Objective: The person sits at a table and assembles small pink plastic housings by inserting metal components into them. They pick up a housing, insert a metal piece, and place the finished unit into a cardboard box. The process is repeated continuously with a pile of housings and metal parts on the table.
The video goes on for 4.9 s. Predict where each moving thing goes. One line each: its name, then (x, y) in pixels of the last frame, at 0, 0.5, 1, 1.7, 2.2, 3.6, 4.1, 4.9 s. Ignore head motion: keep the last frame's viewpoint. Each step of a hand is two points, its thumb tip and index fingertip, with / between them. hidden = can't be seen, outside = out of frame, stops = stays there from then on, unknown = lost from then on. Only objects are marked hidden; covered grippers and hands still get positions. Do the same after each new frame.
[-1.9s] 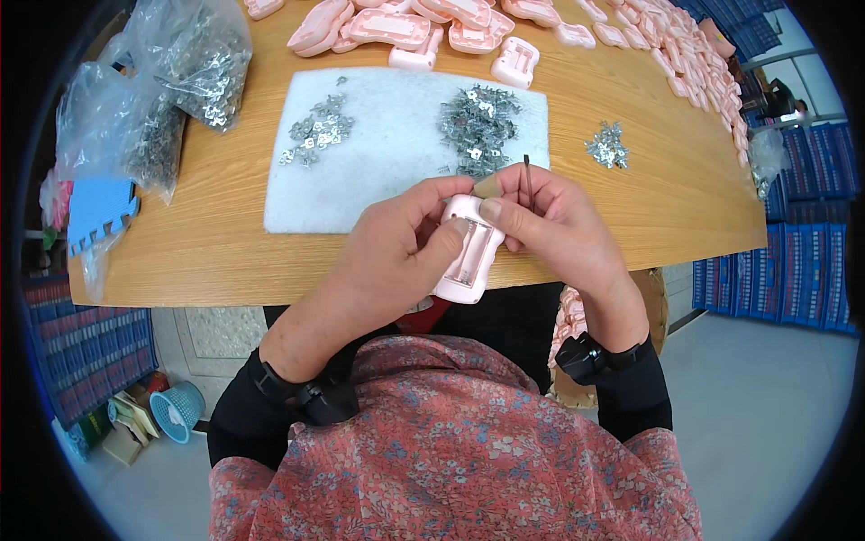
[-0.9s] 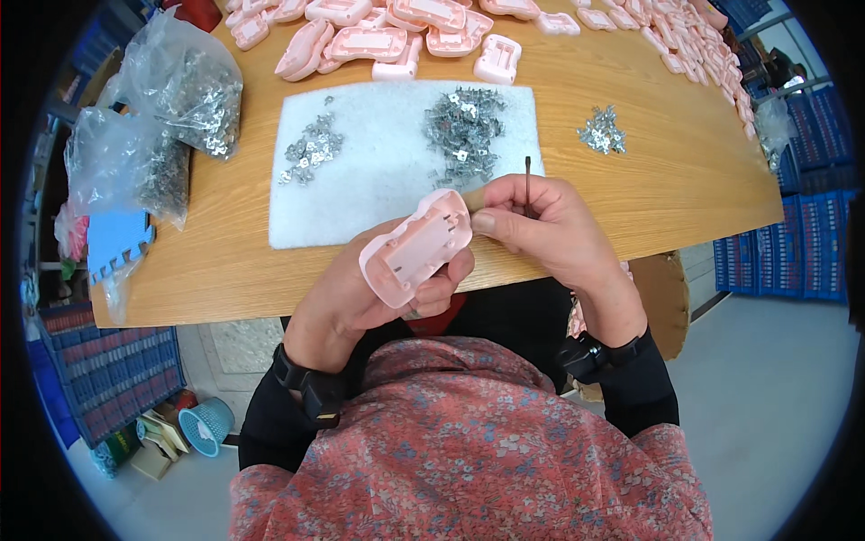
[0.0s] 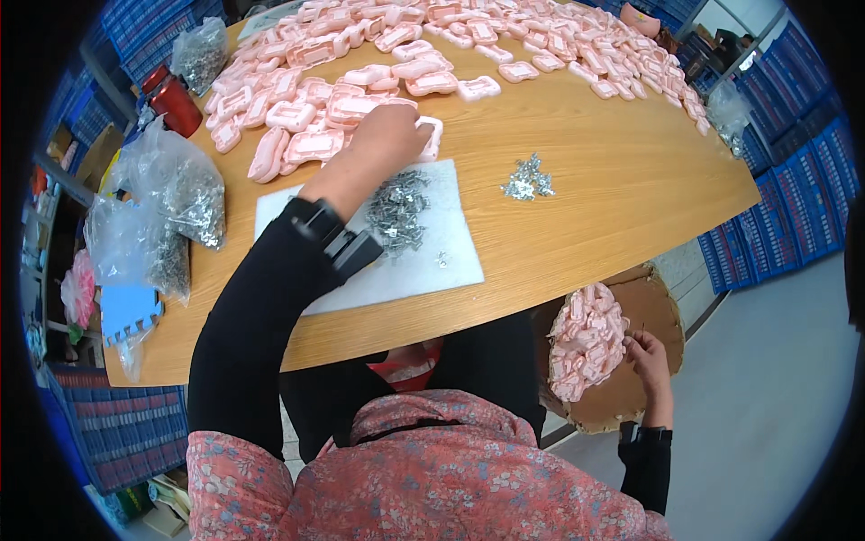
pink plastic housing: (427, 138) (463, 126) (324, 210) (351, 244) (373, 259) (390, 293) (397, 296) (403, 296)
thin metal hand tool: hidden hidden (532, 143) (495, 179) (447, 227) (465, 268) (442, 257) (464, 280)
small metal contact plate: hidden hidden hidden (451, 225) (411, 251) (417, 269) (402, 266) (403, 272)
left hand: (422, 128)/(410, 123) (465, 138)/(449, 124) (335, 215)/(334, 196) (391, 262)/(382, 219) (401, 259)/(397, 225) (371, 254)/(418, 247) stops
right hand: (626, 339)/(624, 334) (594, 241)/(596, 244) (537, 150)/(535, 146) (460, 225)/(465, 221) (425, 260)/(432, 257) (433, 280)/(437, 273) (416, 272)/(422, 263) (432, 284)/(422, 255)

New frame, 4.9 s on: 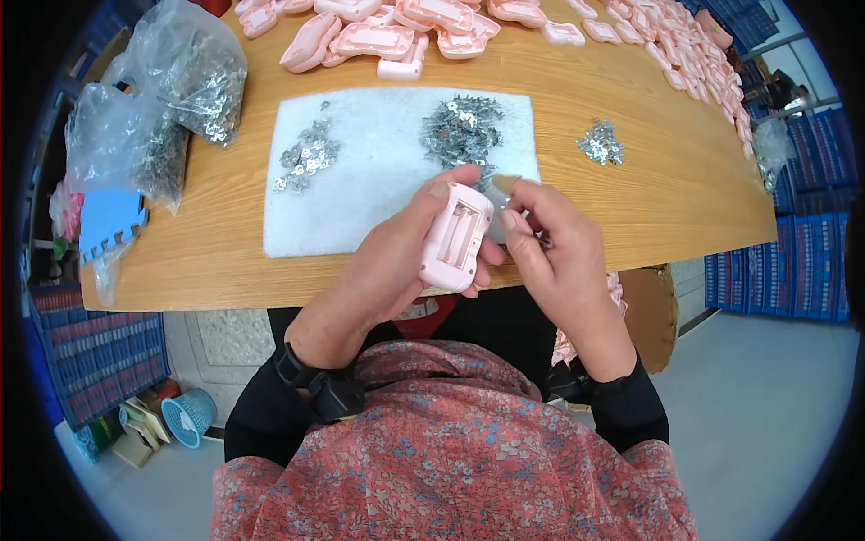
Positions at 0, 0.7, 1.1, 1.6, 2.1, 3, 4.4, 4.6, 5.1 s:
pink plastic housing: (457, 237) (471, 255) (434, 241) (434, 231) (400, 224) (316, 220) (376, 207) (371, 201) (372, 193)
thin metal hand tool: (539, 235) (553, 214) (525, 223) (552, 207) (464, 171) (341, 133) (467, 167) (423, 173) (429, 177)
left hand: (438, 181)/(480, 182) (452, 223)/(476, 197) (445, 200)/(488, 210) (441, 202)/(479, 194) (394, 196)/(435, 171) (282, 181)/(347, 163) (402, 236)/(368, 151) (402, 227)/(357, 151) (369, 188)/(366, 147)
right hand: (499, 232)/(496, 194) (499, 228)/(494, 211) (479, 230)/(478, 198) (497, 222)/(496, 201) (444, 229)/(446, 193) (349, 146)/(350, 135) (425, 173)/(428, 163) (410, 183)/(412, 172) (436, 163)/(436, 157)

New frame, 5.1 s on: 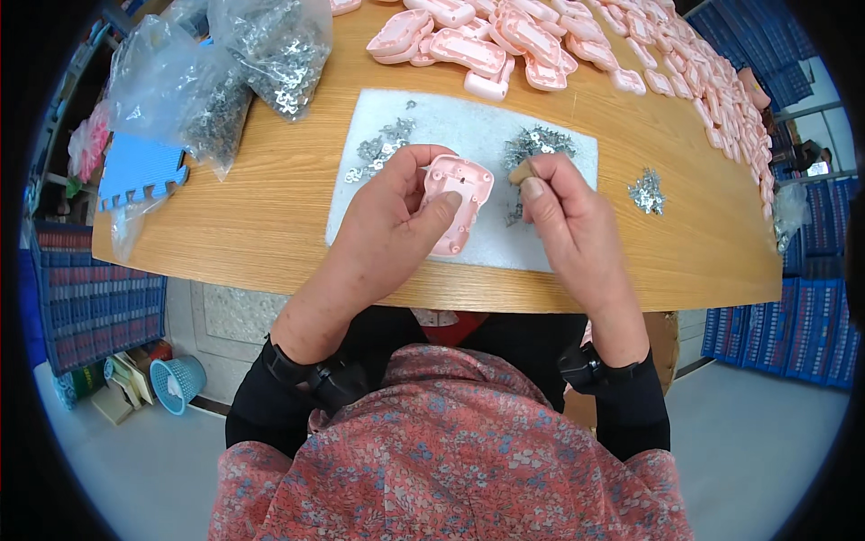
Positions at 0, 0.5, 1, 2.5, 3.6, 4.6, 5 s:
pink plastic housing: (454, 203) (457, 210) (456, 203) (478, 188) (417, 210) (463, 191) (472, 221)
thin metal hand tool: (512, 200) (521, 207) (478, 252) (555, 203) (554, 229) (561, 173) (569, 218)
small metal spring contact: hidden hidden hidden hidden hidden (513, 193) (523, 216)
left hand: (456, 198)/(453, 156) (464, 199)/(465, 193) (451, 202)/(462, 187) (462, 172)/(473, 153) (443, 184)/(456, 171) (506, 195)/(501, 158) (493, 194)/(510, 184)
right hand: (526, 189)/(524, 183) (495, 210)/(490, 187) (504, 239)/(484, 222) (510, 216)/(510, 203) (538, 230)/(542, 220) (526, 185)/(521, 191) (532, 215)/(536, 216)

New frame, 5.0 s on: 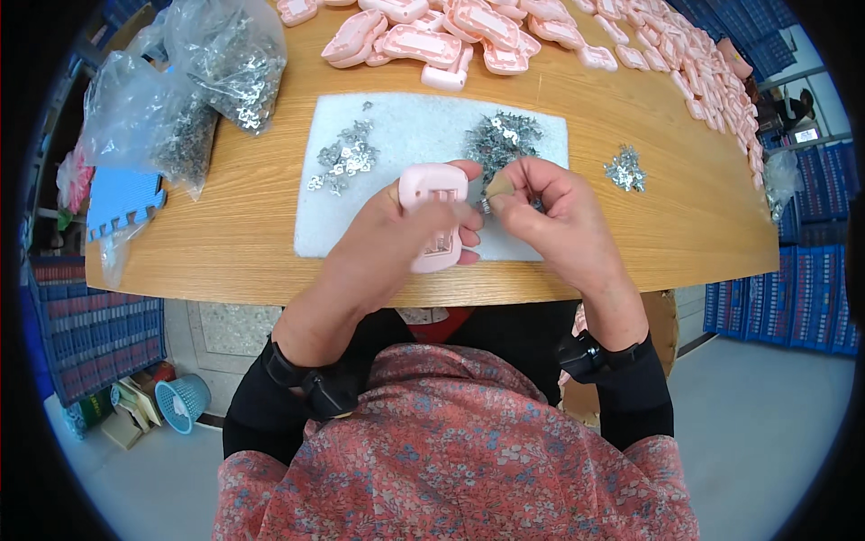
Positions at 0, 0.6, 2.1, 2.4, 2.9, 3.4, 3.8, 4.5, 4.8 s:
pink plastic housing: (434, 216) (443, 238) (417, 241) (419, 243) (367, 216) (355, 223) (348, 228) (411, 219) (432, 237)
thin metal hand tool: (535, 203) hidden (509, 203) (541, 213) (581, 226) (548, 211) (436, 173) (514, 208) (467, 195)
small metal spring contact: (487, 206) (451, 209) hidden hidden hidden hidden hidden hidden hidden
small flat metal contact: (437, 184) (437, 184) (437, 184) (437, 184) (437, 184) (437, 184) (436, 184) (461, 207) (451, 207)
left hand: (449, 187)/(472, 175) (420, 176)/(478, 200) (425, 200)/(469, 206) (421, 201)/(473, 212) (351, 173)/(385, 152) (341, 191)/(375, 159) (359, 211)/(379, 176) (427, 188)/(443, 170) (406, 182)/(463, 188)
right hand: (495, 204)/(500, 204) (465, 211)/(470, 199) (464, 219)/(462, 202) (500, 208)/(494, 194) (552, 226)/(560, 218) (518, 209)/(524, 198) (454, 186)/(459, 178) (472, 209)/(473, 204) (466, 213)/(477, 204)

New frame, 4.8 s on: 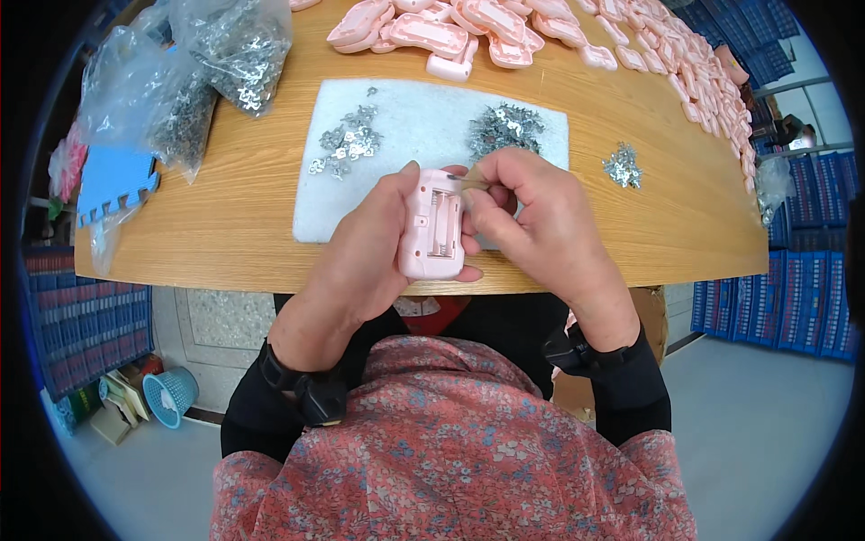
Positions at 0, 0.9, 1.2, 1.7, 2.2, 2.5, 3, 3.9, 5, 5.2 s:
pink plastic housing: (435, 225) (445, 237) (453, 245) (463, 250) (436, 252) (444, 250) (604, 298) hidden hidden hidden
pink plastic housing: (359, 23) (359, 23) (359, 23) (359, 23) (359, 23) (359, 23) (359, 23) (393, 9) (534, 190) (567, 183)
thin metal hand tool: (473, 183) (509, 183) (520, 183) (525, 183) (527, 200) (535, 209) hidden hidden (611, 198) (615, 218)
small metal contact plate: hidden hidden hidden hidden hidden hidden hidden hidden (598, 193) (596, 212)
left hand: (411, 168)/(467, 177) (425, 177)/(467, 179) (434, 190)/(454, 177) (460, 219)/(470, 204) (447, 213)/(492, 223) (451, 208)/(500, 225) (593, 251)/(586, 238) (420, 20)/outside (567, 208)/(553, 173) (601, 202)/(588, 184)
right hand: (472, 200)/(483, 192) (477, 205)/(469, 196) (479, 206)/(474, 200) (488, 204)/(484, 197) (481, 229)/(479, 215) (499, 235)/(486, 216) (637, 287)/(631, 272) (649, 252)/(652, 245) (610, 206)/(616, 199) (612, 215)/(621, 207)

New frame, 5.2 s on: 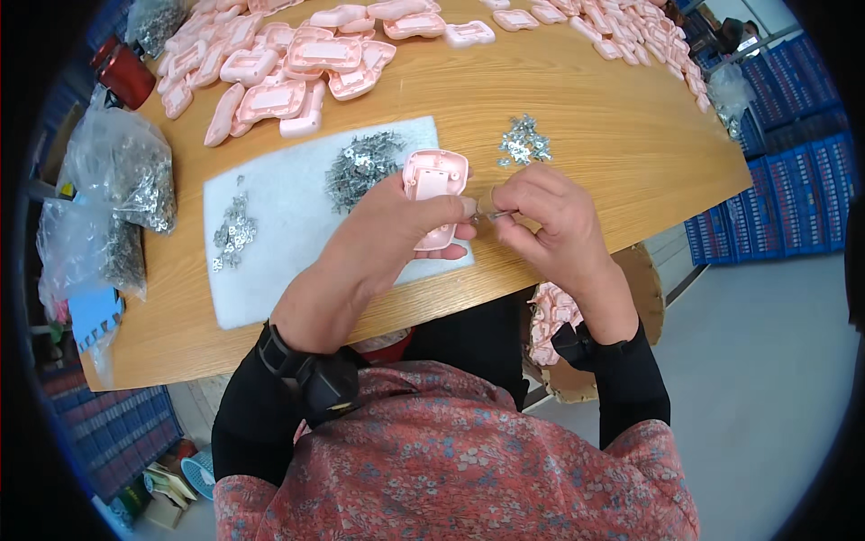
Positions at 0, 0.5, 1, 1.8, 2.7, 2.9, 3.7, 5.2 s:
pink plastic housing: (434, 197) (434, 186) (358, 221) (373, 277) (364, 297) (361, 269) (378, 278) (332, 271)
thin metal hand tool: (501, 214) (521, 187) (508, 195) (463, 236) (410, 316) (466, 250) (389, 260) (438, 270)
small metal contact plate: (476, 216) (481, 187) (465, 209) (422, 247) (420, 255) (420, 256) (374, 255) hidden
left hand: (470, 206)/(464, 186) (474, 186)/(461, 166) (326, 177)/(399, 176) (387, 279)/(391, 215) (359, 252)/(392, 225) (351, 250)/(393, 221) (352, 240)/(392, 232) (328, 244)/(375, 230)
right hand: (499, 211)/(503, 200) (487, 201)/(485, 202) (474, 218)/(473, 219) (428, 255)/(423, 249) (423, 313)/(419, 298) (427, 271)/(432, 260) (399, 263)/(399, 250) (396, 268)/(392, 249)

